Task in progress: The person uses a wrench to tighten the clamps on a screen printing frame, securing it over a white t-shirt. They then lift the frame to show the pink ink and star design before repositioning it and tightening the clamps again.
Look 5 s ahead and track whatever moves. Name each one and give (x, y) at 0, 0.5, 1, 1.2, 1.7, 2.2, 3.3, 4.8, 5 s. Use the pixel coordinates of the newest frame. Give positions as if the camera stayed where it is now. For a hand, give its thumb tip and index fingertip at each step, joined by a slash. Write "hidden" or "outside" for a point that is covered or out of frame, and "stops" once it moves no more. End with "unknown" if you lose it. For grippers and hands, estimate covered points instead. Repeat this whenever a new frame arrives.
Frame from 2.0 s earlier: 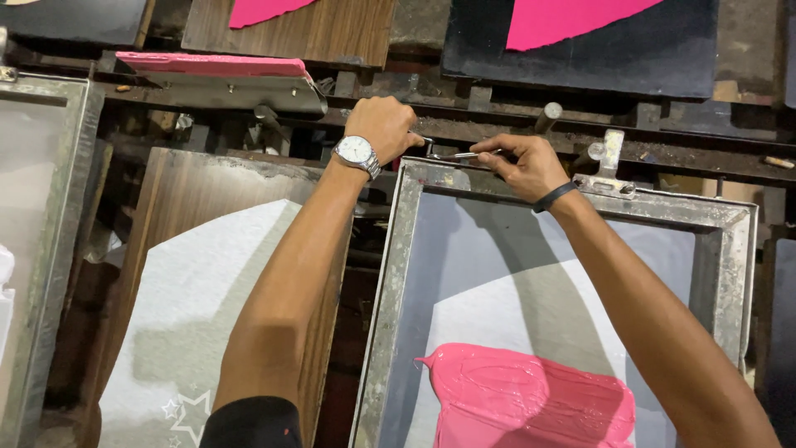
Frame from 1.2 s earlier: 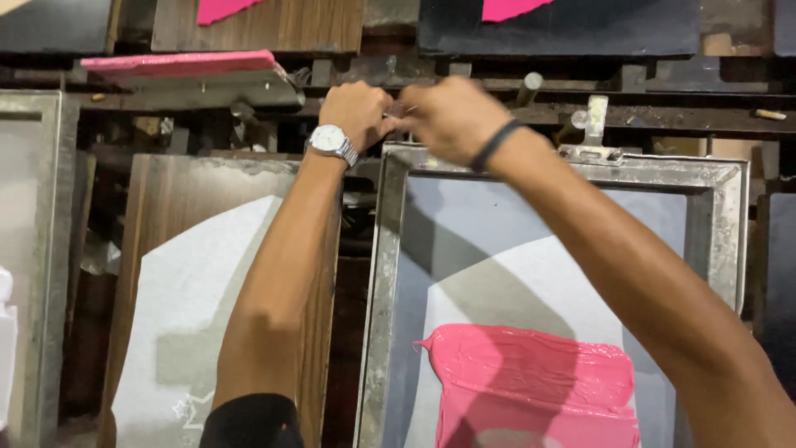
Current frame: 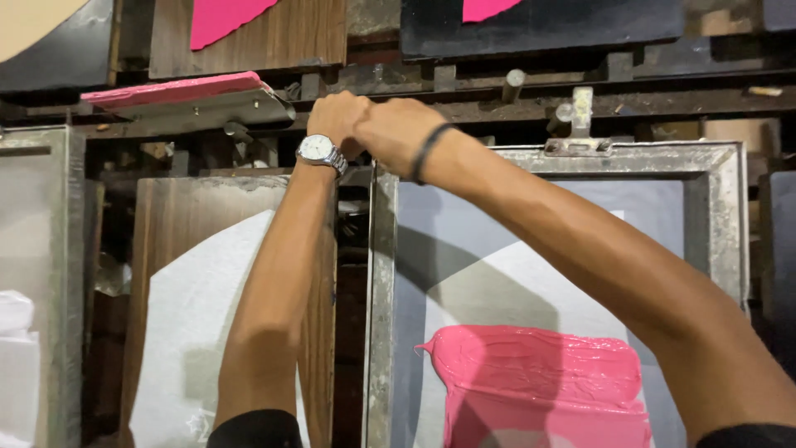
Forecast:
left hand: (373, 119)/(365, 120) (391, 132)/(373, 119) (400, 129)/(367, 122) (399, 131)/(367, 122) (386, 129)/(371, 118) (391, 133)/(372, 115) (390, 135)/(371, 119) (400, 132)/(369, 122) (399, 132)/(370, 120)
right hand: (382, 145)/(382, 144) (451, 137)/(434, 129) (449, 142)/(435, 135) (435, 139)/(423, 132) (410, 141)/(405, 142) (442, 143)/(430, 134) (445, 144)/(433, 135) (471, 143)/(438, 134) (463, 144)/(429, 133)

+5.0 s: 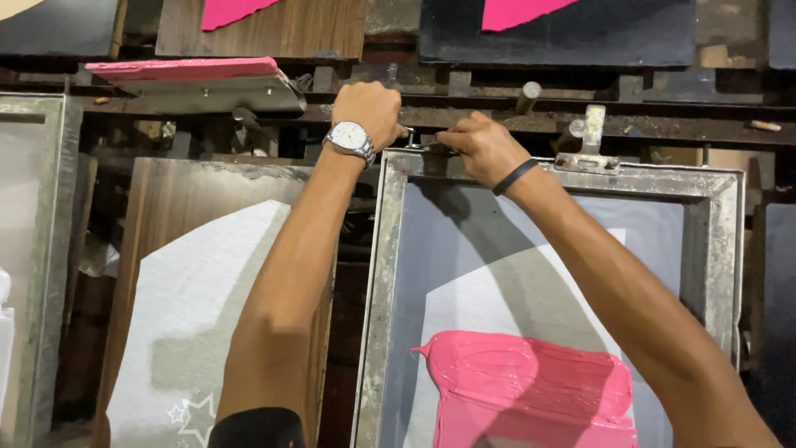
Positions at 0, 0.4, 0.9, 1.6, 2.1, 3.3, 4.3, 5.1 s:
small silver wrench: (434, 148) (438, 148) (444, 148) (435, 146) hidden (449, 133) hidden (437, 146)
left hand: (409, 133)/(381, 119) (393, 117)/(382, 117) (410, 134)/(381, 119) (411, 134)/(376, 124) (404, 133)/(376, 124) (400, 136)/(382, 123) (378, 113)/(370, 118) (405, 135)/(374, 127)
right hand: (472, 149)/(439, 137) (410, 149)/(400, 150) (480, 153)/(446, 139) (473, 144)/(436, 138) (416, 138)/(421, 141) (468, 131)/(470, 135) (365, 132)/(363, 147) (467, 147)/(447, 138)

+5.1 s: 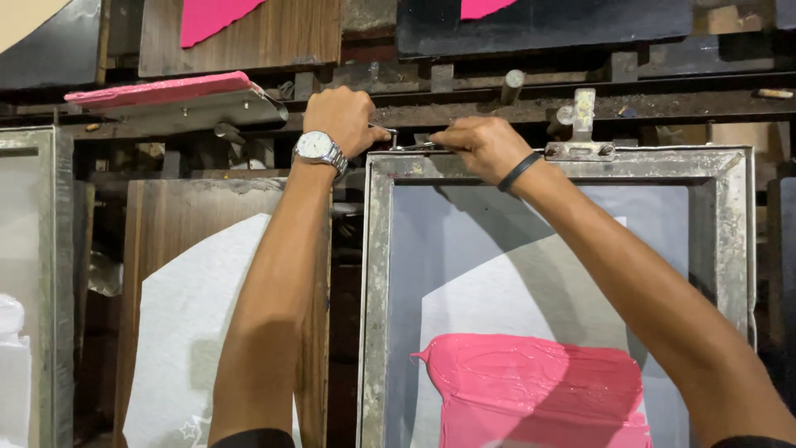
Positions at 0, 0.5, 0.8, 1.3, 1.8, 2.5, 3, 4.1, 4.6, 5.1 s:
metal screen printing frame with pink ink: (553, 316) (553, 316) (553, 316) (553, 316) (530, 335) (524, 400) (519, 417) (510, 370) (516, 366) (534, 373)
small dark-handled metal tool: (391, 132) (383, 129) (378, 128) (371, 125) (355, 97) hidden hidden hidden hidden hidden
left hand: (391, 136)/(358, 130) (378, 126)/(364, 124) (369, 118)/(356, 124) (373, 129)/(350, 116) (379, 111)/(369, 103) outside outside outside outside outside
right hand: (455, 143)/(433, 136) (398, 140)/(397, 151) (359, 149)/(364, 159) (415, 80)/(410, 96) (732, 388)/(735, 389) outside outside outside outside outside

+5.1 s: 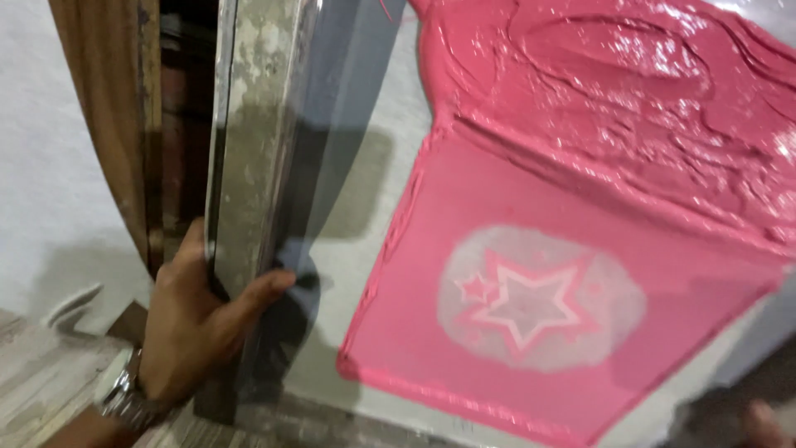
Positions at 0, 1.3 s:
metal screen printing frame with pink ink: (553, 174) (577, 343)
left hand: (288, 273)/(250, 234) (242, 321)/(226, 265)
right hand: (750, 392)/(775, 413) outside/(774, 426)

